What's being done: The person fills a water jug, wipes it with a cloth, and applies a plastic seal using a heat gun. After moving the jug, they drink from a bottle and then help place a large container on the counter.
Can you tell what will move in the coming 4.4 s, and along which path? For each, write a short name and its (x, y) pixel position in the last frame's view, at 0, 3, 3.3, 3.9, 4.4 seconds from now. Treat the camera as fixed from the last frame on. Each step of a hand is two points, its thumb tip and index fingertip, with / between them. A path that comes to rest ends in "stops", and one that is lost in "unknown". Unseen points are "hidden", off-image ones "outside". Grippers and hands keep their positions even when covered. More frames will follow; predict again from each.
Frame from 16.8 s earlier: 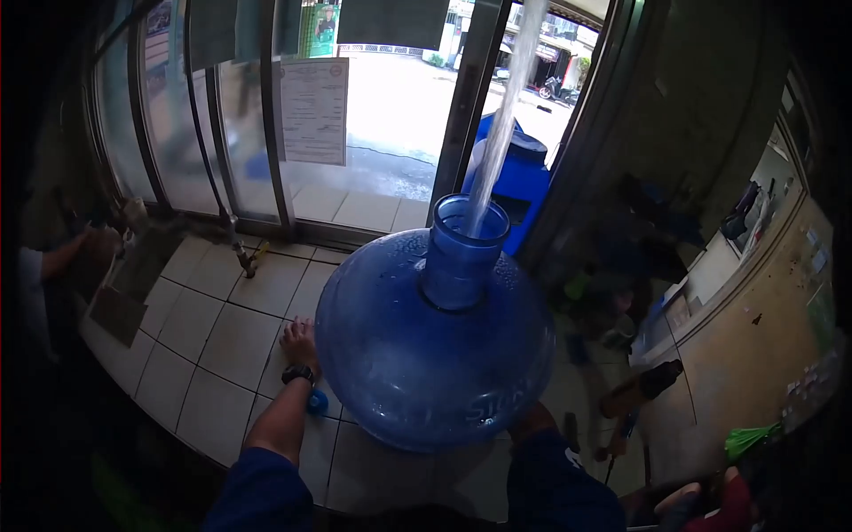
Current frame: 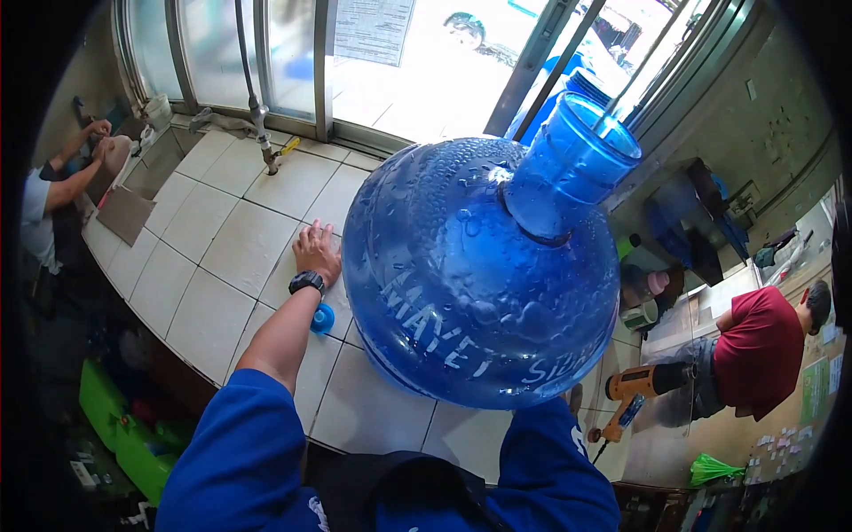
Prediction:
small blue jug cap: (322, 318) (322, 318) (322, 318) (320, 302) (667, 154)

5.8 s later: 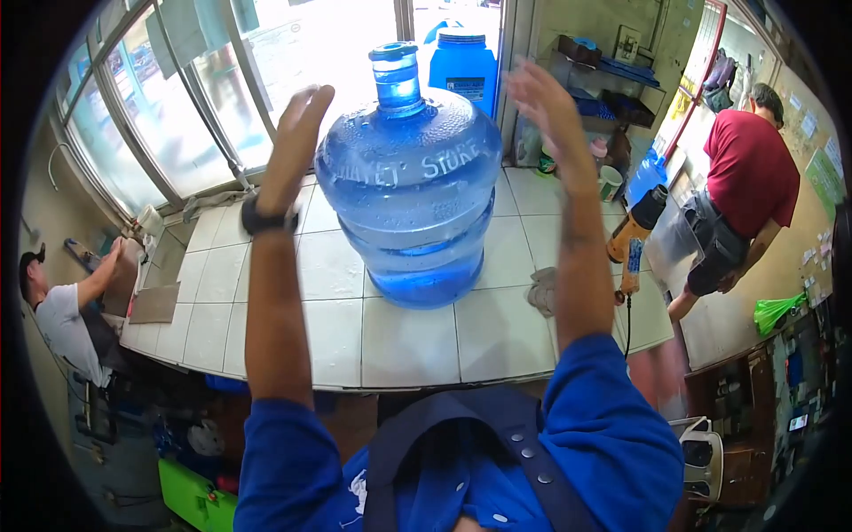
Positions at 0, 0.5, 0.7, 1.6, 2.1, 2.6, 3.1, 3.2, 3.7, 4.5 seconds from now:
gray-brown cloth: (543, 291) (562, 283) (496, 271) (415, 170) (410, 172) (428, 227) (407, 121) (398, 137) (437, 152) (435, 158)
left hand: (324, 101)/(316, 99) (444, 327)/(443, 314) (478, 302)/(473, 264) (335, 216)/(343, 184) (334, 192)/(340, 159) (342, 259)/(342, 240) (305, 18)/(305, 21) (330, 25)/(312, 21) (364, 26)/(434, 44) (371, 12)/(424, 44)
right hand: (521, 86)/(513, 75) (519, 308)/(517, 289) (502, 277)/(502, 251) (530, 100)/(545, 85) (538, 87)/(553, 80) (576, 130)/(587, 129) outside (510, 18)/(511, 19) (384, 47)/(444, 43) (354, 93)/(427, 57)

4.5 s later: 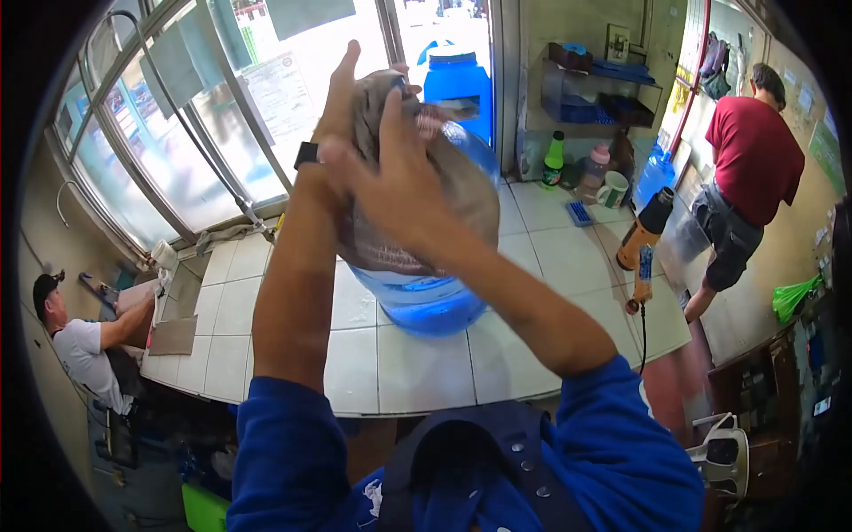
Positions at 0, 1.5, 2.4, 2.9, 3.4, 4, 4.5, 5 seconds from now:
gray-brown cloth: (426, 193) (461, 307) (352, 277) (355, 214) (508, 192) (503, 215) (499, 235) (491, 297)
left hand: (345, 51)/(406, 74) (399, 116)/(412, 102) (362, 112)/(379, 78) (421, 124)/(439, 94) (427, 92)/(443, 74) (427, 85)/(413, 68) (434, 85)/(436, 70) (425, 79)/(427, 67)
right hand: (337, 137)/(407, 90) (435, 293)/(474, 225) (376, 339)/(381, 339) (334, 280)/(342, 267) (478, 162)/(469, 139) (476, 129)/(456, 112) (457, 220)/(444, 197) (516, 282)/(511, 268)

